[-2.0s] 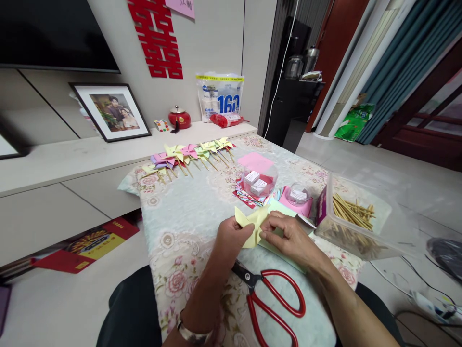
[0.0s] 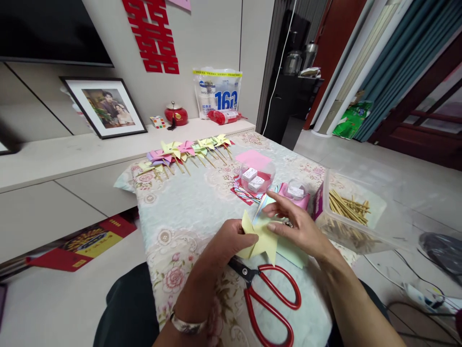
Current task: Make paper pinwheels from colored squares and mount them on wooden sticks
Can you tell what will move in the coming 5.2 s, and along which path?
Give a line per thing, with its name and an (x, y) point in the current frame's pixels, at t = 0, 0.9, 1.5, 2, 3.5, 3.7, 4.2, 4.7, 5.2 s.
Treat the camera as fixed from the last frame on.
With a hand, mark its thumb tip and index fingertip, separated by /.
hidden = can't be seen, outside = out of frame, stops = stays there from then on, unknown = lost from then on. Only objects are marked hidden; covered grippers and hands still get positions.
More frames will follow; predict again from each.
yellow paper pinwheel: (260, 238) (260, 242) (261, 219) (257, 218) (246, 219) (247, 220) (247, 223) (248, 225) (249, 227)
left hand: (261, 239)/(264, 236) (263, 244)/(266, 237) (262, 224)/(257, 218) (257, 220)/(254, 222) (248, 216)/(249, 214) (250, 218)/(250, 216) (252, 222)/(249, 223) (254, 226)/(251, 225) (255, 227)/(251, 227)
right hand: (269, 224)/(266, 192) (269, 243)/(250, 208) (263, 220)/(268, 189) (259, 221)/(262, 195) (267, 227)/(256, 224) (264, 231)/(256, 230) (260, 227)/(259, 232) stops

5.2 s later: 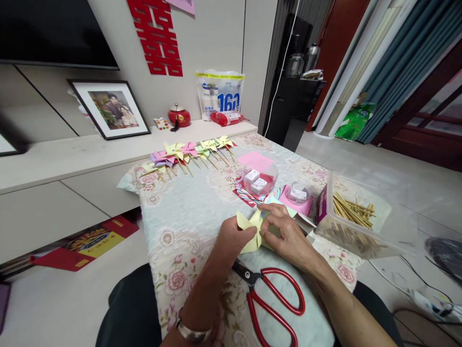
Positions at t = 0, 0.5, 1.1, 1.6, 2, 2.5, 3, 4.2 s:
yellow paper pinwheel: (252, 229) (253, 229) (254, 225) (257, 226) (257, 226) (256, 225) (253, 217) (253, 219)
left hand: (258, 230)/(253, 229) (259, 230)/(255, 230) (255, 224)/(253, 227) (259, 227)/(257, 229) (260, 226)/(257, 229) (262, 226)/(258, 225) (255, 218)/(251, 222) (256, 219)/(254, 221)
right hand: (265, 231)/(264, 236) (266, 231)/(264, 237) (271, 212)/(274, 193) (261, 227)/(266, 195) (261, 226)/(267, 193) (262, 225)/(268, 192) (308, 192)/(303, 196) (302, 230)/(294, 231)

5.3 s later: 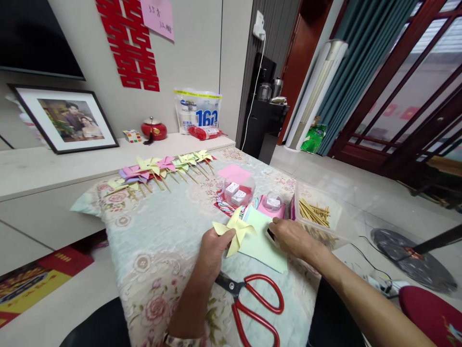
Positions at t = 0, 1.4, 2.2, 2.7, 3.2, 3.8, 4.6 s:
small metal pin: hidden hidden (245, 223) (237, 229) stops
right hand: (279, 233)/(276, 236) (277, 235)/(274, 239) (247, 223)/(248, 228) (240, 225)/(240, 232) stops

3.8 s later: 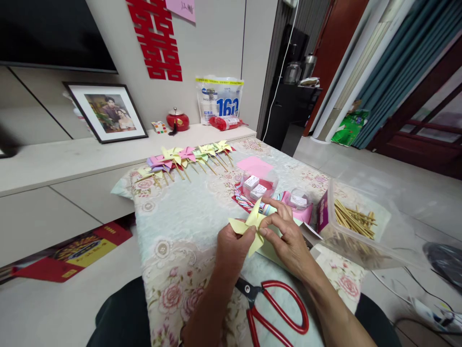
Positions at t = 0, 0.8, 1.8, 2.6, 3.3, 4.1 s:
yellow paper pinwheel: (252, 227) (253, 228) (255, 227) (255, 228) (256, 228) (258, 237)
left hand: (256, 226)/(252, 228) (257, 228)/(255, 229) (258, 228)/(252, 230) (259, 230)/(253, 232) (261, 231)/(256, 230) (264, 236)/(254, 235)
right hand: (261, 227)/(261, 233) (262, 227)/(261, 233) (260, 227)/(260, 203) (261, 228)/(260, 207) (263, 226)/(261, 206) (259, 238)/(263, 239)

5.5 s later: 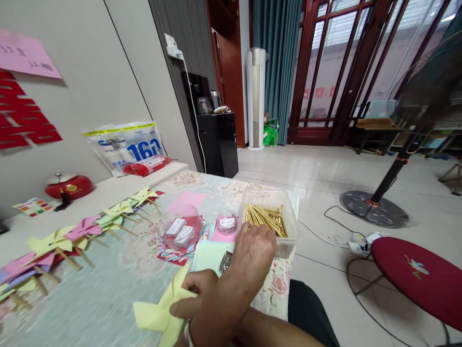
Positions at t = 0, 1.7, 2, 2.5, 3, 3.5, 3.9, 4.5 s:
yellow paper pinwheel: hidden hidden hidden hidden (189, 283) (193, 278) (179, 305) (185, 307)
wooden stick: hidden hidden hidden hidden (175, 286) (165, 326) (164, 321) (171, 310)
left hand: (260, 241)/(268, 244) (279, 227)/(276, 232) (280, 228)/(276, 234) (277, 214)/(283, 214) (156, 260)/(149, 259) (159, 291)/(165, 281) (166, 297)/(175, 280) (173, 301)/(180, 286)

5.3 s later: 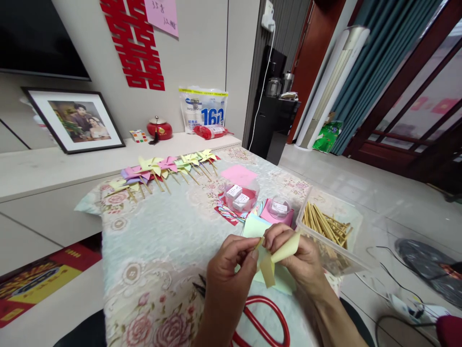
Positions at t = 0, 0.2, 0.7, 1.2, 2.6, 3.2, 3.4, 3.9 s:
yellow paper pinwheel: (274, 256) (275, 257) (279, 260) (283, 262) (280, 259) (281, 261) (282, 262) (282, 265)
wooden stick: (255, 253) (257, 251) (265, 250) (268, 252) (267, 252) (259, 265) (257, 267) (256, 269)
left hand: (259, 252)/(263, 243) (260, 253)/(265, 243) (265, 262)/(272, 249) (264, 261)/(273, 250) (262, 260)/(274, 250) (249, 268)/(270, 247) (248, 268)/(268, 249) (247, 269)/(267, 250)

